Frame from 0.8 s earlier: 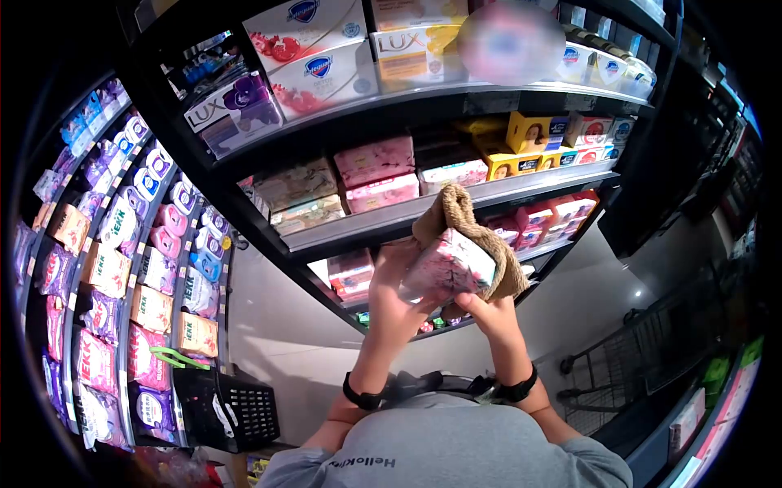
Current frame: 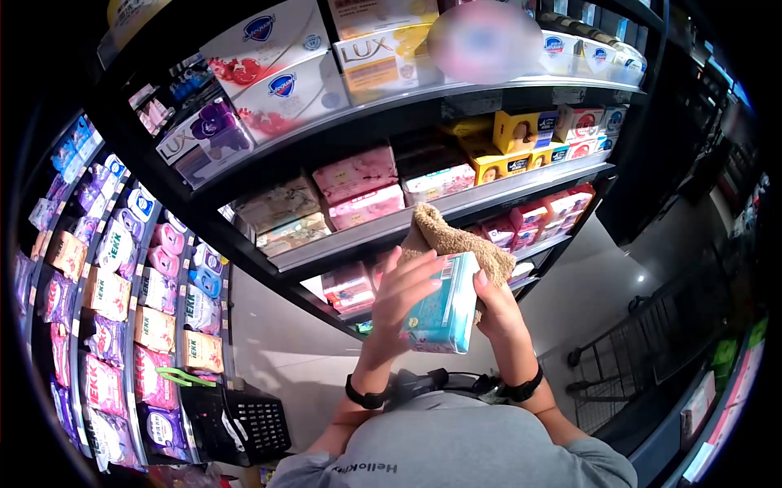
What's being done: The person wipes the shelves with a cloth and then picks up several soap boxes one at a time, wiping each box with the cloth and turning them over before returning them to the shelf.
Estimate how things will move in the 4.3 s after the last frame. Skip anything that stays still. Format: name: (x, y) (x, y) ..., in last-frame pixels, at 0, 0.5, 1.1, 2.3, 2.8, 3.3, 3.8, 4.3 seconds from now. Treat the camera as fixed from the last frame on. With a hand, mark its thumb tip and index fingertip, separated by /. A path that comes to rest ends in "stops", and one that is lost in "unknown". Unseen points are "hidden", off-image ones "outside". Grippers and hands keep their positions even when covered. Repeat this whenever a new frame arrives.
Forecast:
blue and pink cherry blossom soap pack: (442, 303) (420, 276) (430, 269) (441, 276) (448, 272) (456, 263) (449, 261) (487, 246)
tan cleaning cloth: (462, 248) (473, 248) (479, 257) (485, 269) (491, 269) (495, 261) (485, 266) (510, 232)
left hand: (445, 311)/(438, 279) (429, 287)/(396, 257) (439, 266)/(426, 247) (446, 281)/(431, 261) (441, 276)/(434, 258) (450, 268)/(442, 241) (467, 287)/(453, 245) (476, 255)/(454, 217)
right hand: (476, 269)/(456, 245) (518, 295)/(461, 239) (475, 303)/(465, 240) (469, 310)/(463, 270) (476, 302)/(472, 275) (485, 288)/(478, 258) (532, 281)/(477, 237) (495, 258)/(493, 243)

